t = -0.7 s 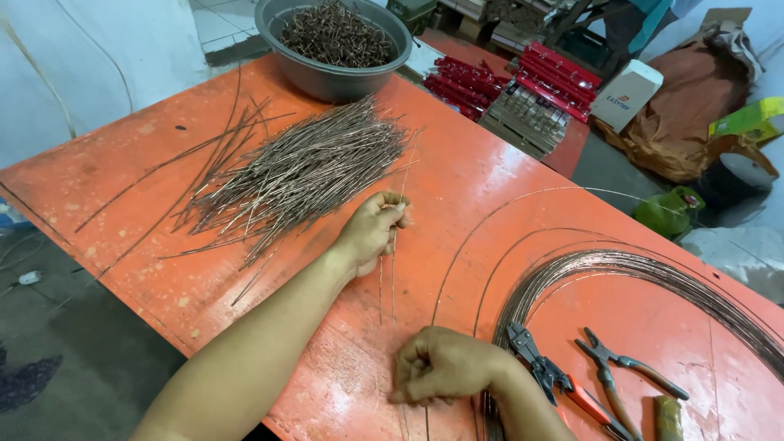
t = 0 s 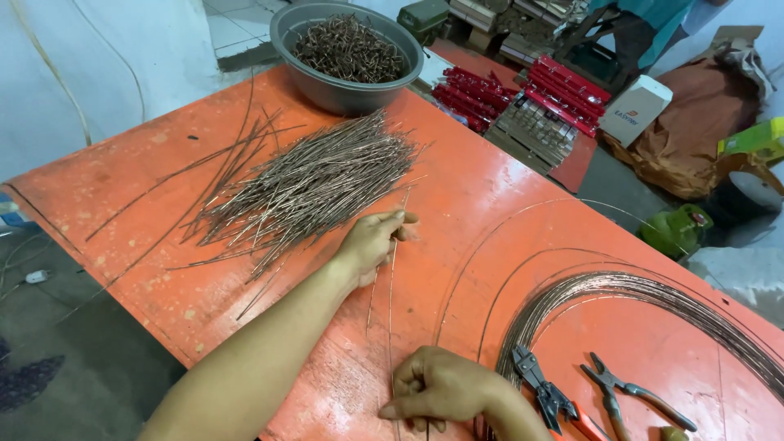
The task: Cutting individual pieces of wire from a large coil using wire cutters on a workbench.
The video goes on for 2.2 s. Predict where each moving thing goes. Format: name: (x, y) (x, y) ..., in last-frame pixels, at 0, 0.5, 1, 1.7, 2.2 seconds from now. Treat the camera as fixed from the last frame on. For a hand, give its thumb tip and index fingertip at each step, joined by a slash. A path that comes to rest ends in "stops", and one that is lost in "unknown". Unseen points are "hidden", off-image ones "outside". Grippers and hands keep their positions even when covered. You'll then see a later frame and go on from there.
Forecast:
orange-handled wire cutters: (552, 398) (552, 398) (552, 398) (562, 407) (523, 372)
thin copper wire strand: (391, 298) (388, 306) (371, 308) (381, 308) (372, 310)
right hand: (381, 415)/(410, 419) (380, 420)/(408, 423) (459, 383)/(474, 389) outside (533, 397)/(537, 402)

